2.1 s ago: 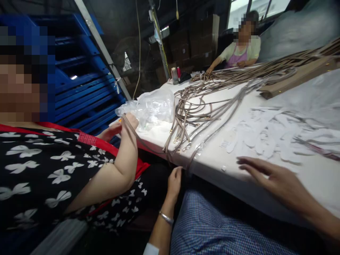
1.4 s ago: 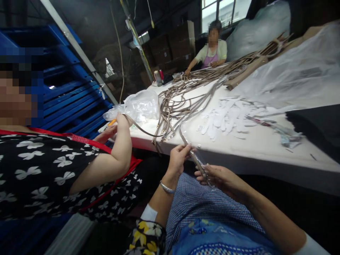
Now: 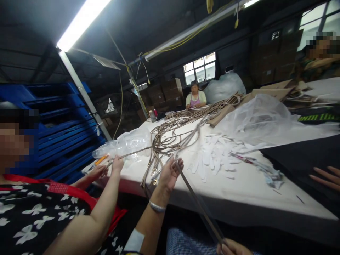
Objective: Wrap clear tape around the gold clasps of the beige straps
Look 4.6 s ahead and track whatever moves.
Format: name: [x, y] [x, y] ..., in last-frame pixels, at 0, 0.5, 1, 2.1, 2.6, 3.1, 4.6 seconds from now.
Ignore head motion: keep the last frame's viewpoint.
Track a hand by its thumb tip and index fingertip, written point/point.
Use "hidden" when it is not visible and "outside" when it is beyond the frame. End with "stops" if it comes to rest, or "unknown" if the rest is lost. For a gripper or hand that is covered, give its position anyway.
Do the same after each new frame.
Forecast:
beige strap with gold clasps in clear sleeve: [177, 160] [45, 124] [145, 246] [178, 235] [161, 242] [166, 250] [170, 250]

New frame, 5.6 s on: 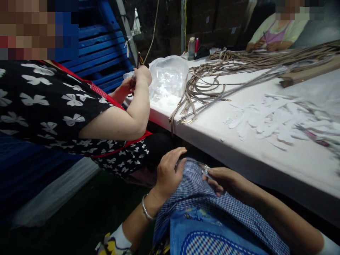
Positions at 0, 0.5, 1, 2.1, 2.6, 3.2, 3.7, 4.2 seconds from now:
beige strap with gold clasps in clear sleeve: [203, 169] [231, 142] [213, 161] [237, 152] [220, 159] [224, 164] [222, 159] [223, 167]
left hand: [187, 161]/[190, 153] [210, 166]/[214, 166] [205, 162]/[205, 178] [213, 168]/[218, 172] [218, 168]/[219, 183] [211, 158]/[221, 179] [212, 167]/[215, 158] [218, 172]/[217, 165]
right hand: [207, 169]/[204, 180] [243, 137]/[224, 131] [209, 174]/[204, 163] [252, 153]/[230, 143] [218, 174]/[210, 157] [220, 172]/[215, 159] [224, 164]/[216, 150] [219, 171]/[216, 156]

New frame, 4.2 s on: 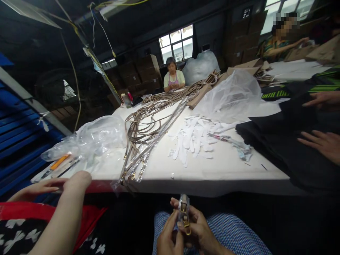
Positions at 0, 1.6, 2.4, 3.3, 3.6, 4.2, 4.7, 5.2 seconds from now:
beige strap with gold clasps in clear sleeve: [184, 210] [163, 203] [165, 204] [158, 180] [161, 182] [178, 169] [187, 162] [183, 163]
white paper strip: hidden hidden [190, 139] [197, 176] [197, 186] [184, 176] [191, 184] [194, 181]
left hand: [183, 223]/[182, 208] [165, 214]/[164, 205] [165, 216]/[168, 206] [159, 186]/[162, 182] [161, 187]/[164, 184] [177, 178]/[179, 168] [182, 168]/[183, 161] [183, 170]/[177, 153]
right hand: [179, 226]/[174, 201] [197, 146]/[188, 144] [191, 135]/[193, 138] [189, 169]/[189, 177] [189, 180]/[190, 191] [178, 181]/[178, 184] [182, 166]/[181, 168] [183, 171]/[183, 171]

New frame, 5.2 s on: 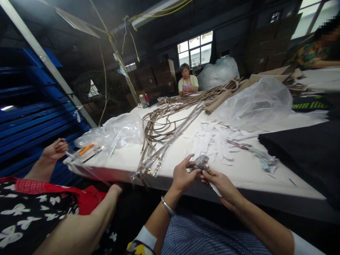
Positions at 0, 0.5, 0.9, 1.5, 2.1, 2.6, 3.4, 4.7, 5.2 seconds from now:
beige strap with gold clasps in clear sleeve: [200, 164] [204, 167] [204, 167] [203, 167] [201, 167] [200, 166] [200, 166] [242, 129] hidden
white paper strip: [212, 184] [214, 180] [210, 173] [208, 171] [207, 172] [206, 169] [205, 166] [248, 123] hidden
left hand: [200, 171]/[195, 155] [205, 176]/[206, 167] [204, 175]/[205, 168] [203, 175]/[203, 169] [203, 176]/[203, 167] [203, 176]/[204, 167] [203, 174]/[204, 171] [208, 153]/[207, 147] [170, 155]/[168, 153]
right hand: [202, 171]/[200, 173] [214, 184]/[213, 173] [214, 172]/[210, 170] [208, 172]/[210, 175] [206, 170]/[208, 170] [208, 170]/[207, 165] [199, 159]/[199, 161] [255, 130]/[251, 129] [255, 128]/[250, 125]

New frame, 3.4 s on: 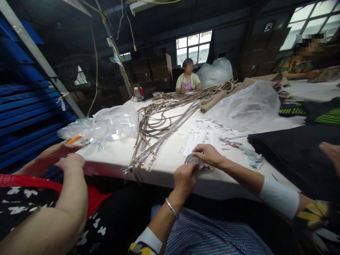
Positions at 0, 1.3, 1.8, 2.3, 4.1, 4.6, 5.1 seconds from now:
beige strap with gold clasps in clear sleeve: [194, 162] [237, 128] hidden hidden hidden hidden hidden
white paper strip: [199, 162] [244, 122] hidden hidden hidden hidden hidden
beige strap with gold clasps in clear sleeve: [167, 134] [167, 134] [167, 134] [172, 133] [181, 150] [100, 169] [150, 236]
left hand: [197, 170]/[198, 166] [204, 149]/[203, 143] [165, 151]/[162, 149] [164, 143]/[164, 142] [183, 146]/[186, 145] unknown
right hand: [194, 155]/[193, 157] [250, 129]/[245, 128] [249, 127]/[244, 124] [200, 162]/[195, 160] [207, 210]/[203, 219] [220, 209]/[218, 217] [208, 185]/[198, 179]

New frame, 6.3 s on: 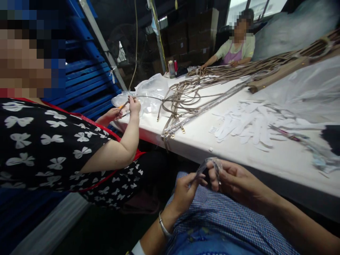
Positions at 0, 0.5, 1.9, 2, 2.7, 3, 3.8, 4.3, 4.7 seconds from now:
beige strap with gold clasps in clear sleeve: [208, 164] [203, 177] [207, 168] [207, 170] [200, 178] [213, 147] [202, 180] [210, 162] [202, 178]
left hand: [201, 178]/[208, 180] [202, 187]/[207, 199] [200, 184]/[207, 195] [195, 181]/[200, 194] [200, 183]/[203, 175] [203, 186]/[211, 194] [200, 184]/[204, 178] [203, 185]/[209, 193] [194, 181]/[200, 194]
right hand: [218, 169]/[206, 166] [210, 172]/[200, 166] [213, 168]/[202, 156] [211, 176]/[201, 161] [205, 176]/[205, 190] [213, 158]/[203, 150] [207, 180]/[204, 193] [209, 173]/[199, 159] [205, 189]/[204, 188]

